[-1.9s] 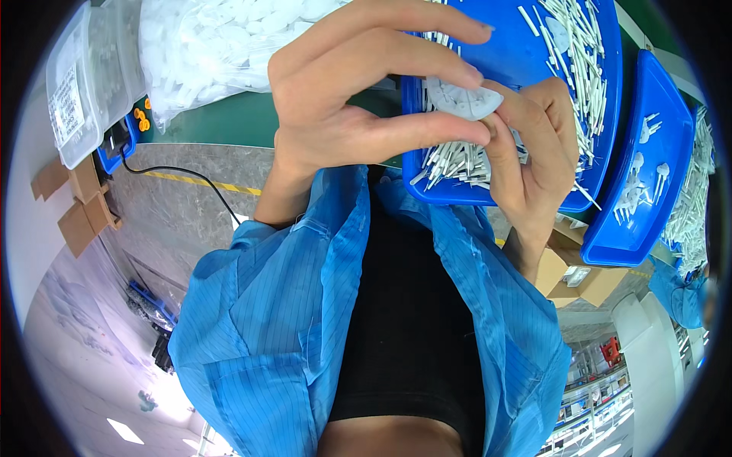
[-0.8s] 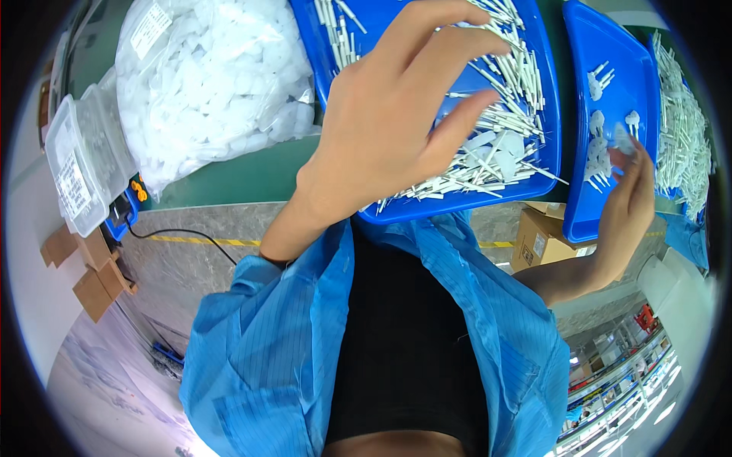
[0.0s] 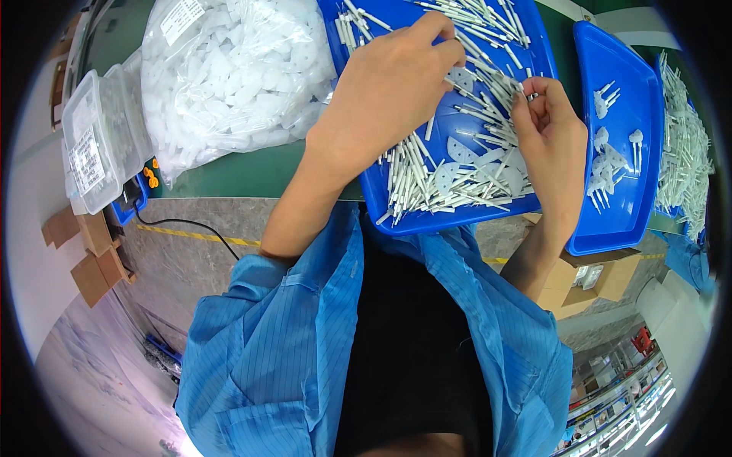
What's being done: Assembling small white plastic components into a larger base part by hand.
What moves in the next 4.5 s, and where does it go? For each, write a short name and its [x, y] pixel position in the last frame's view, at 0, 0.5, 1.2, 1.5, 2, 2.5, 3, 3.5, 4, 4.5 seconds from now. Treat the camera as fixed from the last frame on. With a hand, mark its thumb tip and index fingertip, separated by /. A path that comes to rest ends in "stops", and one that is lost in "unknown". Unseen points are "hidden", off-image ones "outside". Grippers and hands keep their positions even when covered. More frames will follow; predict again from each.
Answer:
white plastic half-round base: [482, 65] [475, 88] [438, 66] [442, 71] [442, 82] [440, 114] [432, 133] [435, 132] [425, 138] [389, 90]
white metal-tipped pin: [528, 97] [544, 93] [465, 106] [469, 109] [465, 111] [455, 129] [447, 147] [430, 143] [410, 140] [389, 136]
left hand: [442, 80]/[451, 58] [471, 102]/[479, 80] [413, 86]/[421, 49] [422, 91]/[417, 54] [418, 102]/[413, 67] [420, 126]/[419, 98] [410, 143]/[409, 125] [425, 173]/[414, 116] [425, 156]/[421, 150] [363, 100]/[365, 75]
right hand: [517, 99]/[523, 96] [529, 107]/[532, 93] [440, 117]/[449, 108] [444, 122]/[458, 117] [442, 127]/[455, 122] [441, 151]/[434, 153] [406, 156]/[425, 149] [426, 158]/[429, 132] [431, 128]/[419, 140] [483, 97]/[476, 77]

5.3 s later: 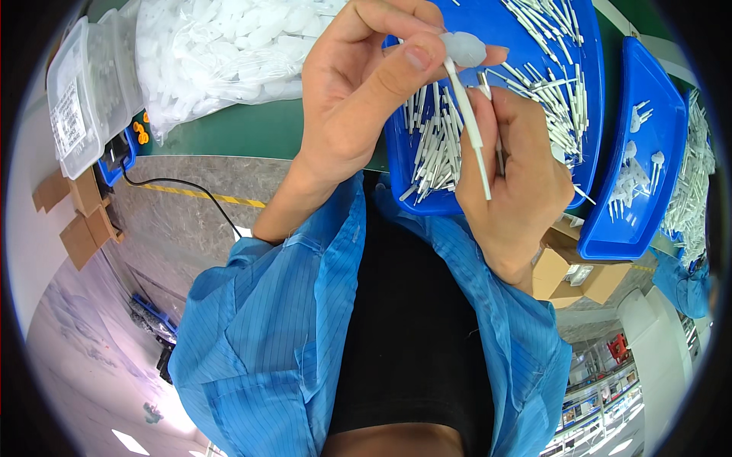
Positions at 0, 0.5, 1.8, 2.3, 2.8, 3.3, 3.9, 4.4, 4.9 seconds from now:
white plastic half-round base: [461, 49] [465, 62] [493, 101] [485, 104] [488, 105] [491, 106] [484, 93] [468, 46] [481, 59]
white metal-tipped pin: [469, 123] [447, 130] [472, 164] hidden hidden hidden hidden [457, 117] hidden
white metal-tipped pin: [486, 94] [479, 103] [509, 121] hidden hidden hidden hidden [480, 119] [471, 119]
white metal-tipped pin: hidden hidden hidden hidden hidden hidden hidden [559, 96] [505, 92]
left hand: [418, 34]/[423, 32] [424, 43]/[428, 43] [446, 144]/[452, 70] [459, 146]/[475, 82] [473, 128]/[496, 68] [468, 144]/[484, 98] [459, 116]/[458, 95] [445, 69]/[439, 29] [456, 72]/[458, 38]
right hand: [455, 100]/[475, 102] [472, 115]/[463, 117] [469, 115]/[485, 98] [467, 125]/[476, 104] [474, 124]/[477, 112] [472, 121]/[470, 107] [510, 87]/[486, 86] [531, 94]/[555, 75] [489, 99]/[491, 94]

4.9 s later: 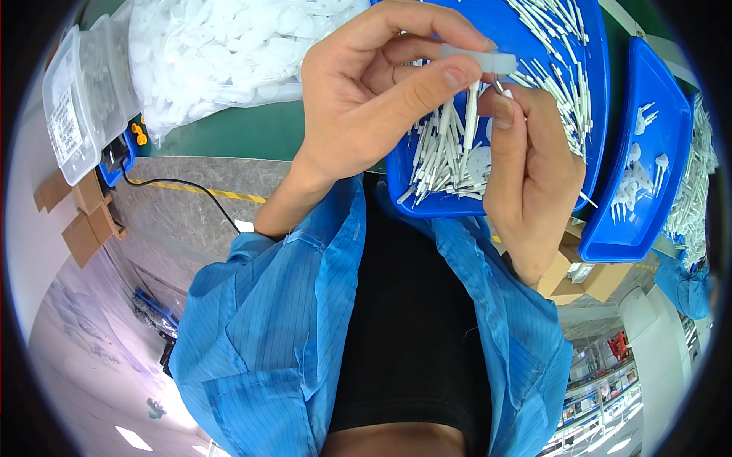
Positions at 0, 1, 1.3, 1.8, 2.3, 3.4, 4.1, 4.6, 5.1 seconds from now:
white plastic half-round base: [480, 61] [492, 130] [471, 131] [489, 125] [656, 173] hidden hidden hidden hidden
white plastic half-round base: hidden hidden hidden hidden hidden [472, 77] [472, 43] [486, 63] [486, 91]
white metal-tipped pin: hidden hidden hidden hidden hidden [561, 105] [508, 102] [505, 95] [505, 115]
left hand: [455, 74]/[456, 38] [460, 158]/[472, 116] [452, 132]/[462, 100] [453, 152]/[460, 140] [483, 173]/[500, 131] [469, 86]/[491, 66] [460, 63]/[464, 27] [461, 82]/[458, 46] [449, 101]/[447, 58]
right hand: [489, 103]/[491, 97] [461, 135]/[476, 118] [464, 137]/[469, 110] [492, 119]/[465, 101] [680, 205]/[644, 157] [543, 100]/[566, 92] [495, 126]/[488, 96] [488, 106]/[482, 91] [495, 127]/[466, 130]

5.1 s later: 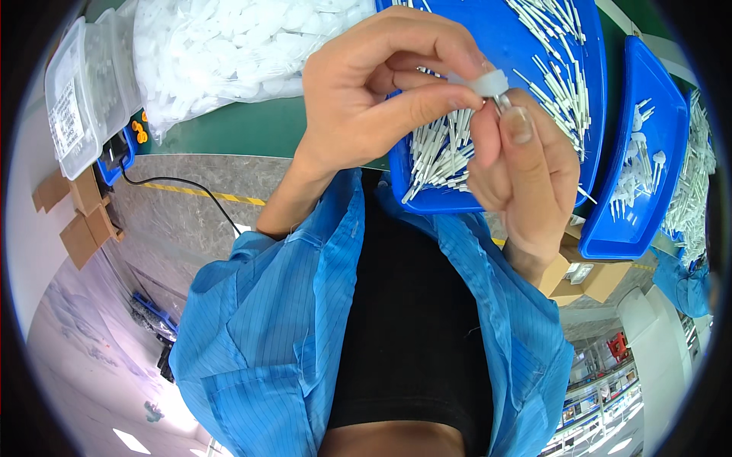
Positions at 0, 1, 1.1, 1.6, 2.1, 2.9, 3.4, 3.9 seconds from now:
white plastic half-round base: [486, 85] [482, 101] [482, 101] [425, 96] [410, 24] [465, 69] [470, 87] [477, 120]
white metal-tipped pin: [504, 107] hidden hidden hidden [422, 96] [460, 130] [449, 155] hidden
white metal-tipped pin: hidden hidden hidden hidden [496, 60] [487, 90] [496, 104] hidden
left hand: [449, 94]/[447, 53] [464, 144]/[465, 97] [462, 143]/[464, 102] [406, 155]/[380, 74] [379, 15]/[388, 1] [450, 88]/[441, 42] [452, 110]/[438, 54] [446, 128]/[452, 64]
right hand: [495, 119]/[466, 122] [477, 129]/[476, 108] [475, 131]/[469, 112] [450, 60]/[454, 36] [493, 76]/[503, 59] [473, 99]/[464, 100] [460, 110]/[470, 99] [457, 130]/[471, 109]

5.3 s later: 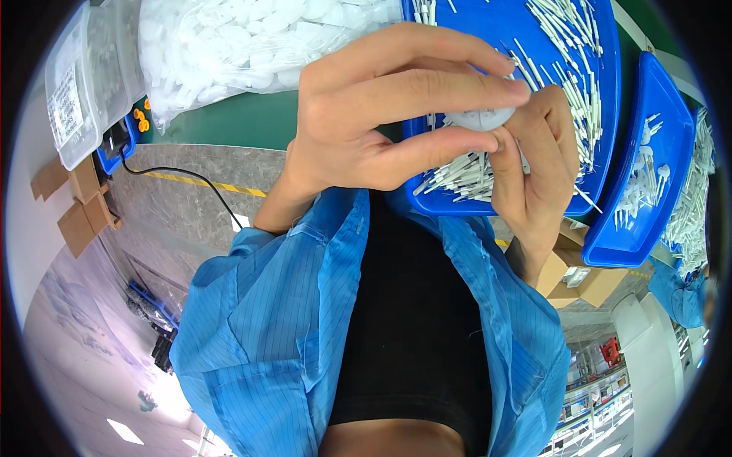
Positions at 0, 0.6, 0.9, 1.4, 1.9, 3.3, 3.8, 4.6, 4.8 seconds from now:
white plastic half-round base: [482, 114] [485, 80] [479, 51] [487, 48] [505, 63] [505, 132] [666, 195] hidden hidden
white plastic half-round base: hidden hidden hidden hidden hidden hidden hidden [489, 115] [504, 111]
white metal-tipped pin: hidden [467, 135] [458, 111] [473, 116] [457, 124] hidden hidden hidden hidden
white metal-tipped pin: hidden [489, 135] [493, 111] [506, 115] [486, 129] hidden hidden hidden hidden
white metal-tipped pin: hidden hidden [524, 83] [522, 99] [524, 114] hidden hidden hidden hidden
white metal-tipped pin: hidden hidden hidden hidden hidden hidden hidden [559, 118] [585, 106]
left hand: [476, 144]/[495, 88] [471, 113]/[457, 39] [467, 69]/[464, 32] [467, 61]/[468, 31] [458, 60]/[471, 36] [492, 154]/[500, 113] [535, 180]/[546, 137] [476, 119]/[490, 98] [490, 115]/[500, 94]
right hand: [472, 129]/[480, 100] [527, 75]/[533, 63] [519, 92]/[531, 85] [498, 99]/[512, 98] [508, 122]/[502, 124] [493, 140]/[502, 109] [679, 229]/[657, 173] [553, 106]/[559, 98] [572, 114]/[583, 100]

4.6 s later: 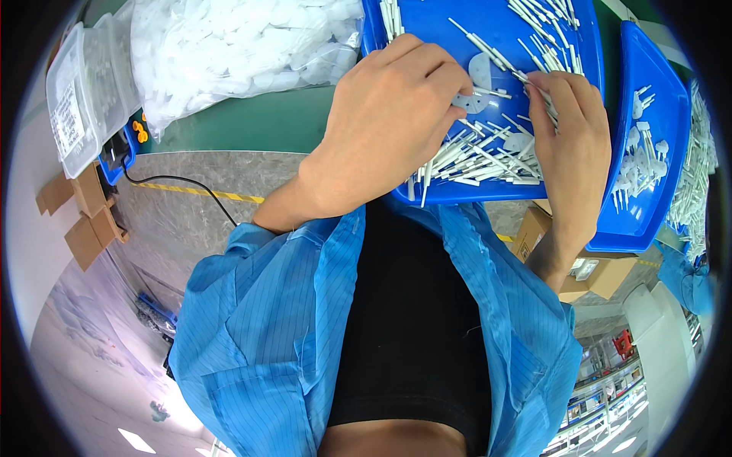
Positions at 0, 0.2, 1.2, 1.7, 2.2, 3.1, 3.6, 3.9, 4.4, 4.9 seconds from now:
white plastic half-round base: [470, 101] [483, 95] [475, 55] [482, 68] [479, 57] [466, 83] [482, 90] [498, 112] [494, 118] [469, 93]
white metal-tipped pin: [544, 98] [568, 82] [496, 88] [503, 96] [494, 93] [484, 102] [495, 110] hidden hidden hidden
left hand: [458, 107]/[468, 84] [470, 101]/[478, 78] [455, 76]/[455, 39] [449, 82]/[470, 45] [447, 75]/[449, 38] [449, 103]/[443, 62] [450, 110]/[441, 75] [468, 137]/[467, 92] [463, 175]/[461, 104] [465, 167]/[450, 109]
right hand: [537, 87]/[542, 78] [555, 91]/[565, 75] [468, 95]/[473, 75] [481, 100]/[475, 89] [465, 96]/[476, 91] [482, 110]/[461, 115] [448, 114]/[472, 104] [486, 134]/[483, 128] [453, 139]/[469, 129] [440, 132]/[458, 106]

